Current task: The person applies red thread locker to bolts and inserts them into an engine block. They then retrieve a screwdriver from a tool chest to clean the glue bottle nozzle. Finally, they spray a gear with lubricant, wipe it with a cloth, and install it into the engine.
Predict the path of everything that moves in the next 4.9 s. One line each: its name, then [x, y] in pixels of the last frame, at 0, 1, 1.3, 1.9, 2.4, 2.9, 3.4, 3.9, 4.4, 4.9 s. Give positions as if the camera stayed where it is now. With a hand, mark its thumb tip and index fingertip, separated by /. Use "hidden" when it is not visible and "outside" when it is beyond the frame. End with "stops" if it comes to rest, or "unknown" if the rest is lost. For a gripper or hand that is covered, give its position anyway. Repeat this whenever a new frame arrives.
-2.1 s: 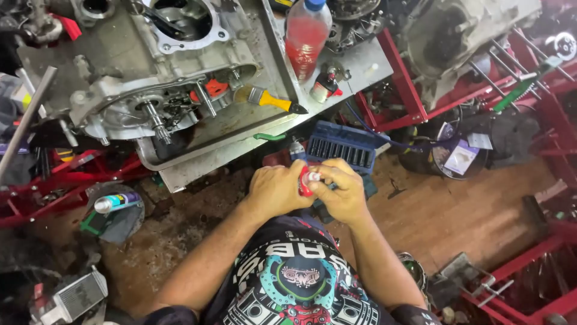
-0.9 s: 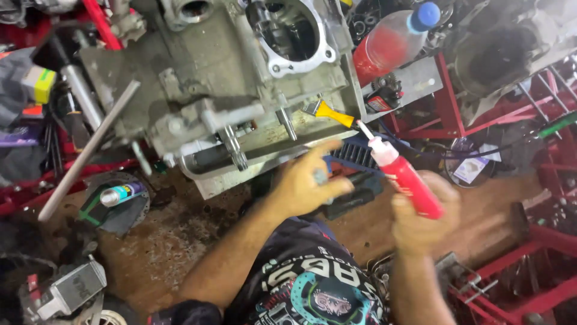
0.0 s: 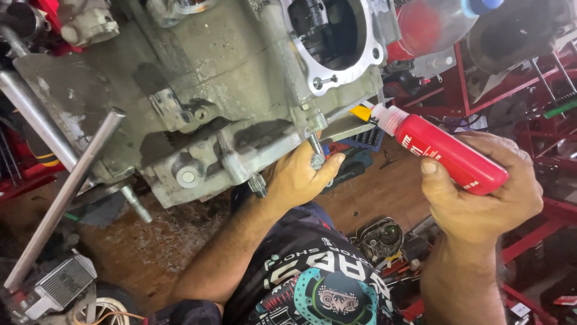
red Loctite thread locker bottle: [444, 153] [446, 151] [456, 150] [401, 181] [413, 219] [450, 169] [476, 127] [468, 124] [442, 132] [424, 176]
grey cloth rag: [320, 164] [320, 164] [319, 164] [349, 186] [391, 230] [365, 198] [323, 163] [324, 164] [330, 177] [386, 222]
left hand: [338, 159]/[317, 134] [339, 156]/[327, 127] [338, 156]/[324, 127] [375, 180]/[375, 149] [410, 207]/[416, 192] [380, 176]/[378, 143] [340, 150]/[324, 157] [341, 150]/[323, 155] [347, 163]/[337, 143] [408, 210]/[412, 197]
right hand: [426, 159]/[475, 141] [426, 155]/[472, 141] [440, 159]/[484, 139] [414, 191]/[412, 177] [407, 231]/[407, 208] [443, 182]/[463, 162] [466, 136]/[506, 120] [453, 132]/[501, 113] [460, 139]/[453, 125] [439, 177]/[421, 179]

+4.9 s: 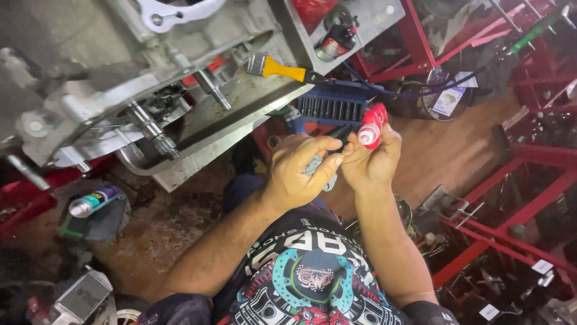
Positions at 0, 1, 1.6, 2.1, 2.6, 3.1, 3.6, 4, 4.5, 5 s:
red Loctite thread locker bottle: [372, 126] [391, 134] [404, 133] [383, 59] [337, 36] [342, 42] [332, 143] [351, 213] [425, 281] [410, 286]
grey cloth rag: [320, 171] [326, 177] [322, 171] [268, 137] [259, 129] [261, 131] [301, 154] [332, 190] [368, 232] [401, 270]
left hand: [340, 156]/[340, 140] [341, 159]/[343, 156] [332, 150]/[333, 148] [264, 116]/[245, 86] [263, 107]/[244, 76] [264, 111]/[246, 78] [321, 138]/[316, 124] [362, 209]/[343, 198] [427, 283]/[419, 270] [421, 283]/[403, 271]
right hand: [388, 124]/[370, 131] [402, 140]/[403, 122] [412, 141]/[419, 120] [372, 72]/[393, 51] [323, 44]/[348, 25] [334, 53]/[356, 32] [311, 149]/[334, 141] [366, 205]/[371, 191] [433, 289]/[435, 283] [401, 277]/[395, 266]

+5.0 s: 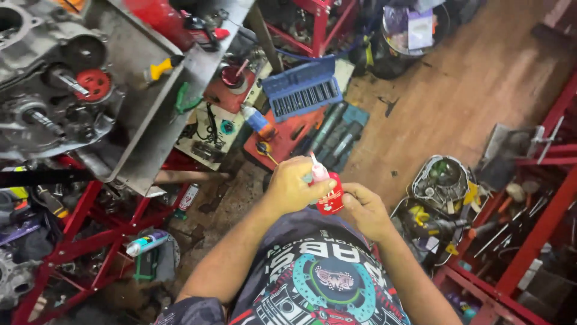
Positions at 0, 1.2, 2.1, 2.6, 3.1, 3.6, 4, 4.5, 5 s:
red Loctite thread locker bottle: [327, 191] [225, 141] [288, 170] [279, 208] [276, 204] [276, 209] [273, 211] [273, 189] [322, 198]
grey cloth rag: [308, 178] [241, 163] [292, 217] [309, 197] [317, 213] [307, 222] [301, 224] [299, 215] [319, 235]
left hand: [334, 182]/[317, 180] [200, 126]/[222, 131] [278, 145]/[285, 146] [297, 215]/[280, 201] [288, 213]/[275, 200] [288, 211]/[279, 205] [284, 217]/[279, 206] [284, 197]/[280, 182] [338, 178]/[332, 184]
right hand: [344, 196]/[336, 188] [282, 159]/[278, 161] [325, 220]/[322, 207] [305, 193]/[300, 178] [340, 176]/[348, 194] [315, 192]/[320, 210] [302, 201]/[301, 206] [293, 206]/[298, 179] [307, 202]/[309, 213]

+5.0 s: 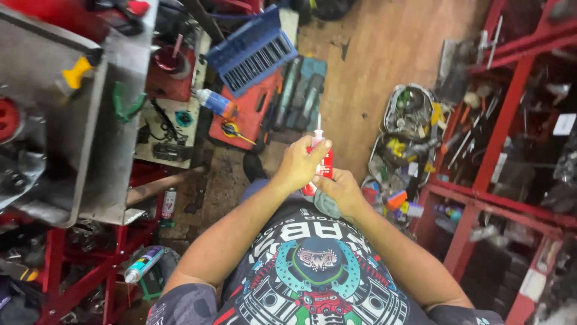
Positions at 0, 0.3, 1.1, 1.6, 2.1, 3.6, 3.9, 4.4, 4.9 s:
red Loctite thread locker bottle: [318, 165] [329, 170] [332, 182] [337, 180] [338, 176] [329, 190] [337, 186] [349, 174] [393, 166]
grey cloth rag: [327, 204] [335, 207] [340, 210] [344, 209] [343, 208] [351, 201] [360, 202] [363, 193] [394, 188]
left hand: [329, 141]/[321, 148] [340, 147]/[332, 156] [346, 161]/[336, 172] [352, 159]/[340, 172] [351, 156]/[338, 167] [353, 189]/[343, 182] [353, 199]/[343, 186] [358, 186]/[347, 178] [401, 169]/[398, 175]
right hand: [305, 175]/[310, 185] [318, 178]/[322, 187] [324, 186]/[323, 192] [329, 184]/[327, 189] [327, 184]/[328, 189] [359, 166]/[356, 169] [362, 180]/[358, 174] [382, 156]/[378, 154] [408, 151]/[400, 150]

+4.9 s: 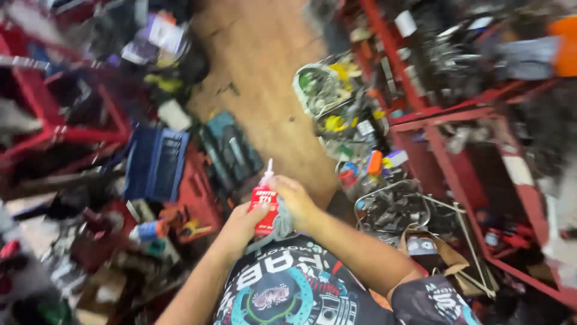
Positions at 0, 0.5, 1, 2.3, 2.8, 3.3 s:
red Loctite thread locker bottle: [264, 208] [258, 203] [225, 109] outside outside outside
grey cloth rag: [279, 224] [275, 219] [246, 138] outside outside outside
left hand: [269, 207]/[273, 212] [267, 200]/[271, 204] [229, 101]/[234, 101] outside unknown
right hand: [269, 183]/[265, 185] [260, 182]/[258, 185] [246, 69]/[236, 70] outside outside outside

